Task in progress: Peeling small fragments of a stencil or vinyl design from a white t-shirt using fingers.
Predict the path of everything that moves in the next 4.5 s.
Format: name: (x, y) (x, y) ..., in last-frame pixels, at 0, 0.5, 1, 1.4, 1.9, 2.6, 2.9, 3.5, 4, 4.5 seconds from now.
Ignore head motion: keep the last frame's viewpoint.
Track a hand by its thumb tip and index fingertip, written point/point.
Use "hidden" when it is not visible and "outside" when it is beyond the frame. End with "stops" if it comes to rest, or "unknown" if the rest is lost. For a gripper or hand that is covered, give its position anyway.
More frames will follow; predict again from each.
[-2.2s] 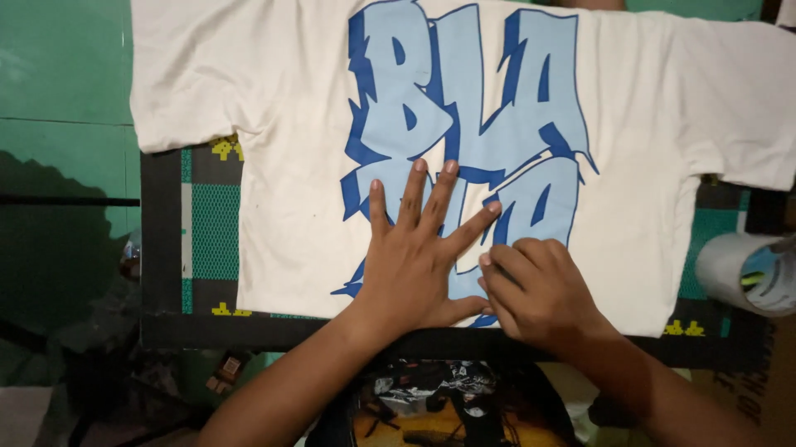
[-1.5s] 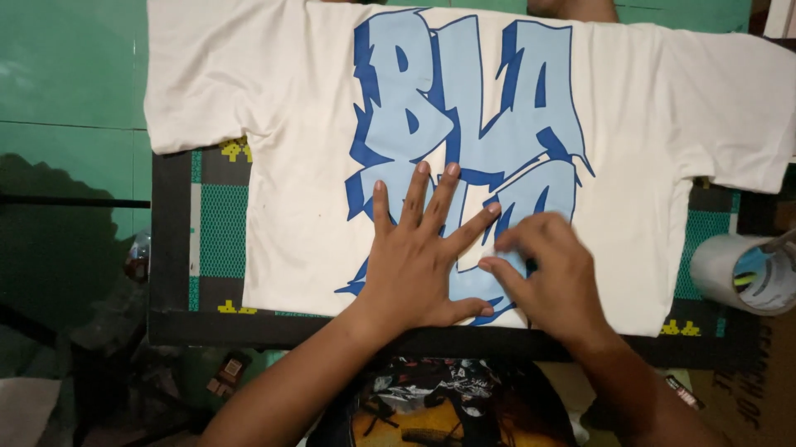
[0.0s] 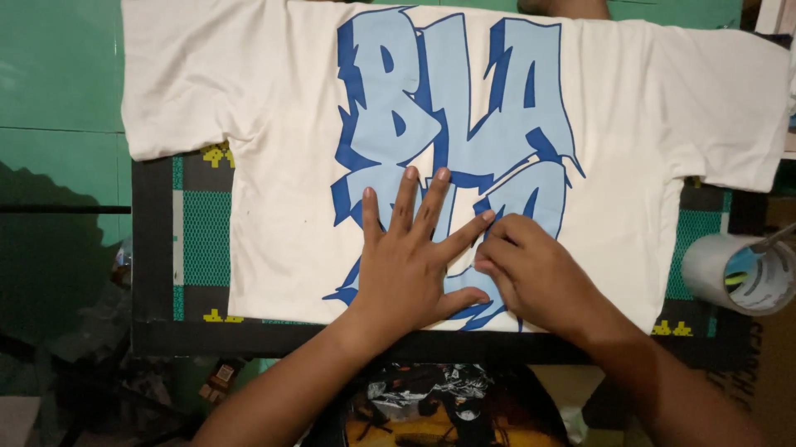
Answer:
small piece of clear tape: (517, 253) (493, 257) (484, 262) (478, 262) (494, 263) (518, 264) (485, 261) (493, 252) (497, 259) (502, 268)
right hand: (484, 265)/(482, 260) (503, 252)/(502, 251) (491, 278)/(496, 269) (486, 268)/(488, 260) (486, 258)/(486, 253) (529, 272)/(524, 261) (493, 267)/(491, 259) (503, 243)/(502, 248) (476, 286)/(476, 267) (513, 265)/(508, 265)

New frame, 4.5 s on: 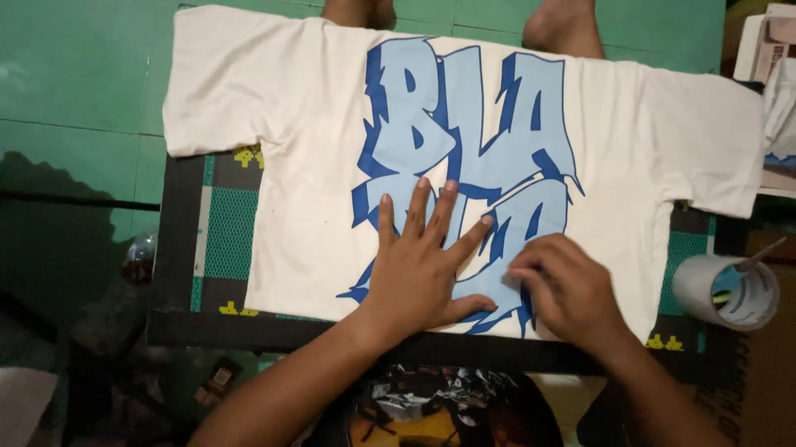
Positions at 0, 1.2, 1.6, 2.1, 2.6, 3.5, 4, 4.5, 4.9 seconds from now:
small piece of clear tape: (510, 274) hidden hidden (536, 259) (489, 271) (487, 268) (475, 266) (488, 265) (493, 264)
left hand: (499, 301)/(488, 216) (485, 299)/(481, 220) (480, 290)/(488, 220) (496, 299)/(484, 217) (491, 298)/(482, 221) (492, 301)/(484, 219) (472, 296)/(454, 220) (478, 302)/(460, 223) (479, 299)/(461, 221)
right hand: (521, 272)/(516, 272) (484, 271)/(483, 265) (475, 280)/(473, 279) (551, 275)/(549, 265) (495, 284)/(496, 272) (495, 281)/(494, 269) (500, 290)/(485, 267) (515, 292)/(502, 270) (514, 290)/(507, 268)

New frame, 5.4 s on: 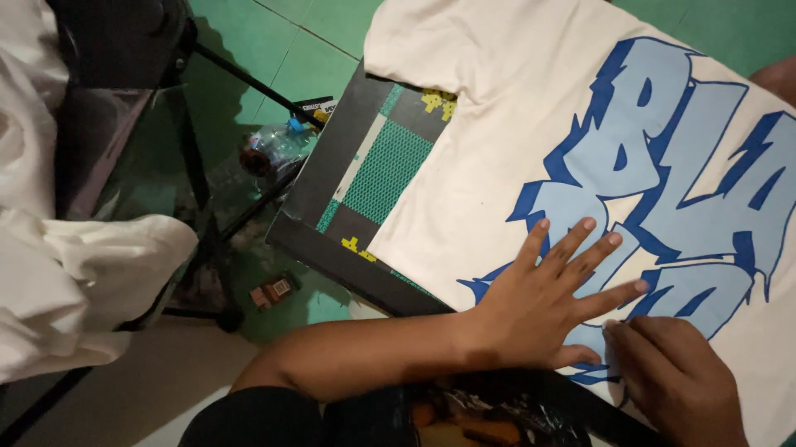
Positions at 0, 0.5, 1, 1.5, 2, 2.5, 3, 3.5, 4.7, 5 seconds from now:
small piece of clear tape: (606, 327) (610, 326) (661, 341) (623, 329) (626, 327) (637, 336) (630, 334) (623, 332) (671, 334) (637, 337)
left hand: (600, 361)/(640, 281) (592, 373)/(641, 286) (601, 374)/(653, 287) (626, 378)/(659, 287) (628, 378)/(662, 288) (629, 380)/(661, 286) (629, 376)/(662, 287) (640, 384)/(665, 287) (626, 384)/(664, 289) (628, 381)/(660, 288)
right hand: (614, 363)/(614, 333) (623, 345)/(621, 331) (677, 357)/(681, 345) (631, 353)/(632, 330) (642, 336)/(639, 330) (635, 351)/(653, 339) (617, 353)/(626, 341) (624, 336)/(635, 334) (687, 339)/(687, 336) (639, 347)/(657, 333)

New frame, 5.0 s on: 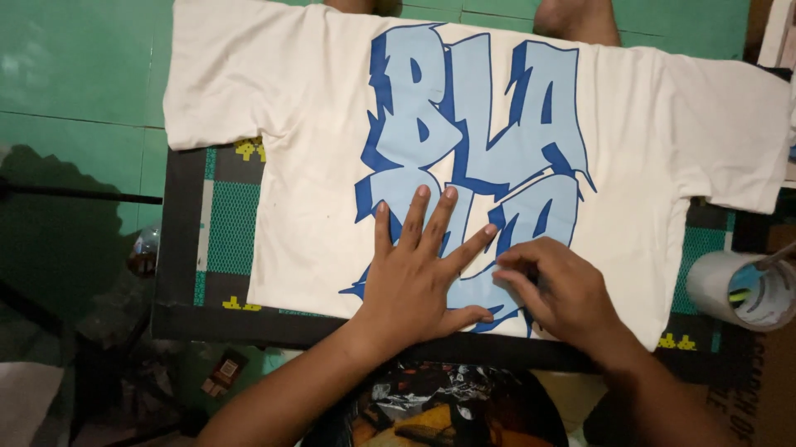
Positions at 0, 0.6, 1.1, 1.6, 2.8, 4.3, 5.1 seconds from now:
left hand: (497, 311)/(489, 224) (498, 312)/(489, 223) (497, 311)/(489, 223) (500, 313)/(490, 224) (498, 312)/(489, 223) (487, 311)/(481, 222) (486, 306)/(472, 221)
right hand: (501, 279)/(506, 261) (485, 291)/(489, 285) (478, 295)/(477, 279) (504, 280)/(505, 269) (488, 291)/(482, 276) (495, 276)/(490, 255) (495, 279)/(496, 264)

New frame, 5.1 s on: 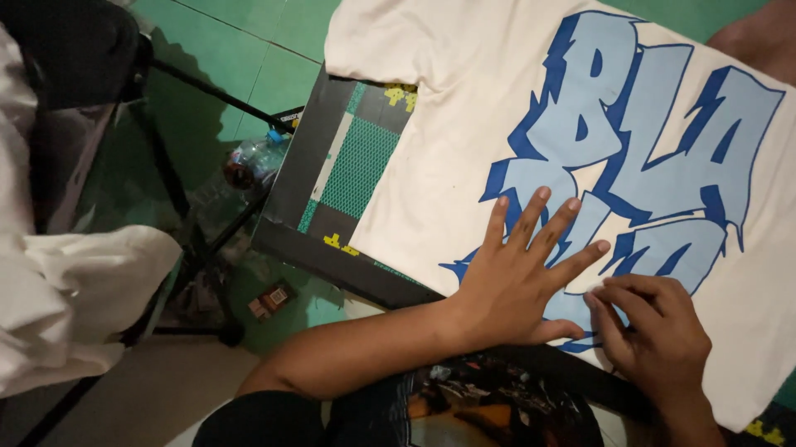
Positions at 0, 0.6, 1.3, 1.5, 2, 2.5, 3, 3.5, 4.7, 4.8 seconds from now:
small piece of clear tape: (592, 292) (612, 289) (641, 286) (641, 291) (601, 291) (620, 291) (640, 291) (599, 289) hidden hidden
left hand: (581, 330)/(604, 240) (574, 336)/(602, 238) (585, 333)/(616, 244) (591, 330)/(620, 244) (600, 329)/(623, 243) (599, 327)/(624, 243) (600, 335)/(626, 248) stops
right hand: (595, 306)/(604, 291) (601, 328)/(598, 297) (656, 292)/(658, 290) (658, 303)/(661, 292) (608, 304)/(614, 293) (572, 307)/(580, 286) (651, 303)/(676, 287) (605, 299)/(613, 291) (599, 305)/(608, 299) (596, 302)/(602, 297)

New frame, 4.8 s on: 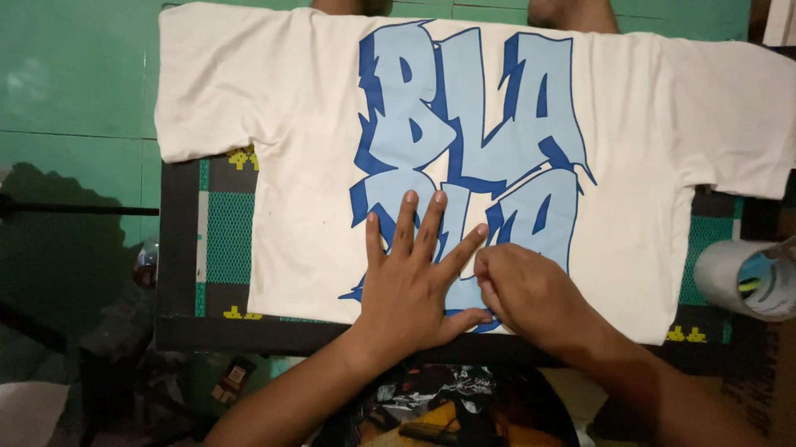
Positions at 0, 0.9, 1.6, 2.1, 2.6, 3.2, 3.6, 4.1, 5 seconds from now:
small piece of clear tape: hidden (484, 270) (497, 259) (506, 251) (516, 252) (527, 254) (482, 273) (509, 251) hidden
right hand: (485, 282)/(484, 277) (494, 280)/(501, 252) (476, 284)/(472, 277) (520, 251)/(545, 236) (484, 285)/(484, 281) (535, 248)/(553, 228) (487, 282)/(497, 263) (515, 261)/(529, 238) (487, 286)/(487, 278)

